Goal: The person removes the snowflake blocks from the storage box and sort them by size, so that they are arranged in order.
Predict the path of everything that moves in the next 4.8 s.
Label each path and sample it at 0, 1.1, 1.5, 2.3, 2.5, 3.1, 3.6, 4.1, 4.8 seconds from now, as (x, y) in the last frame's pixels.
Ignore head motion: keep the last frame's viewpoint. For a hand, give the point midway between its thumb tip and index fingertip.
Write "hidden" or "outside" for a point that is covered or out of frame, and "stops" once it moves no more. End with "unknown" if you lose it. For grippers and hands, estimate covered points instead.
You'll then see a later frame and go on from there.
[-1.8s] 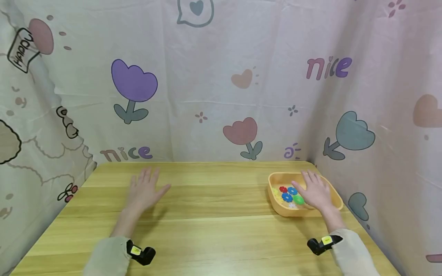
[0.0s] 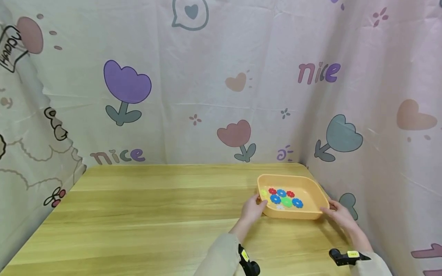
orange plastic storage box: (293, 197) (253, 196) (226, 200) (190, 216) (183, 220) (178, 221) stops
large blue snowflake block: (298, 203) (261, 202) (236, 206) (205, 221) (200, 225) (194, 225) stops
large green snowflake block: (287, 202) (250, 201) (225, 206) (192, 221) (186, 225) (181, 226) stops
large blue snowflake block: (276, 199) (239, 199) (214, 204) (179, 219) (173, 222) (168, 223) stops
large yellow snowflake block: (266, 198) (228, 201) (202, 206) (165, 222) (159, 226) (153, 227) stops
left hand: (260, 199) (218, 198) (187, 205) (143, 221) (135, 225) (129, 223) (134, 224) stops
right hand: (323, 207) (279, 202) (255, 205) (223, 217) (219, 219) (216, 217) (202, 199) (182, 214) (188, 230)

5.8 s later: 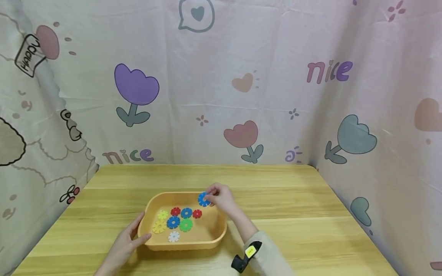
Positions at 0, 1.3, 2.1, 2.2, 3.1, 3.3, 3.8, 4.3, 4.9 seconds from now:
large blue snowflake block: (204, 199) (236, 208) stops
large green snowflake block: (186, 225) (186, 225) (186, 225) (186, 225) (186, 225) (186, 225) (185, 225) (187, 227) (196, 212)
right hand: (201, 198) (235, 206) (231, 194) (227, 192) (182, 210) (180, 219) (178, 228) (182, 229) (192, 210)

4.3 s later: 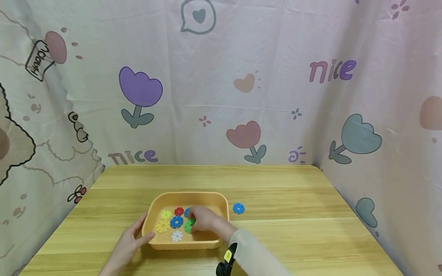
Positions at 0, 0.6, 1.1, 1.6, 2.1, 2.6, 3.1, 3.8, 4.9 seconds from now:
large green snowflake block: (190, 226) (198, 212) (226, 192) (252, 200) (250, 208) stops
right hand: (184, 229) (195, 209) (224, 190) (251, 199) (249, 206) (249, 207) (250, 207) (239, 194) (177, 210)

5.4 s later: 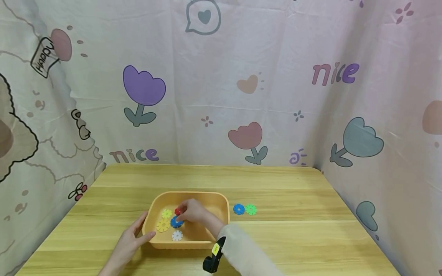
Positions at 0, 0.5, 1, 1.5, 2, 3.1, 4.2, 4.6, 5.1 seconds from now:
large blue snowflake block: (177, 222) (177, 222) (177, 224) (177, 222) (184, 216) (246, 198) (264, 210) stops
right hand: (171, 219) (170, 224) (170, 226) (171, 225) (179, 216) (245, 198) (262, 209) (264, 206) (250, 195)

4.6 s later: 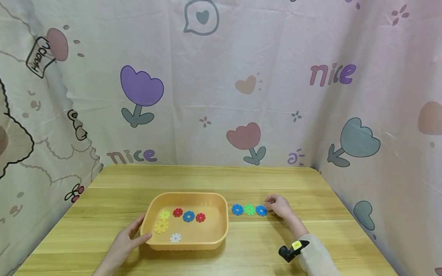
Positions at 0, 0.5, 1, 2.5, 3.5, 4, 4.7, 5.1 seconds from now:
right hand: (262, 206) (249, 196) (215, 191) (155, 228) (157, 231) (158, 232) (158, 227) (162, 224)

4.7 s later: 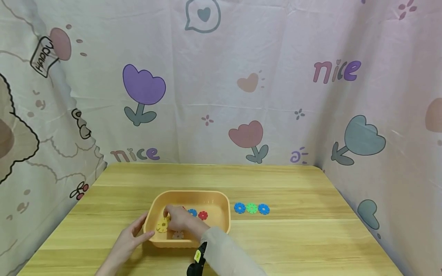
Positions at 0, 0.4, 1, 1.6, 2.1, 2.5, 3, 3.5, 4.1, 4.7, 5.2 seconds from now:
large yellow snowflake block: (163, 225) (168, 222) (194, 205) (238, 197) (274, 204) (276, 208) stops
right hand: (160, 225) (165, 222) (190, 204) (236, 198) (275, 205) (278, 210) (278, 211) (277, 203) (245, 192) (190, 202) (185, 212)

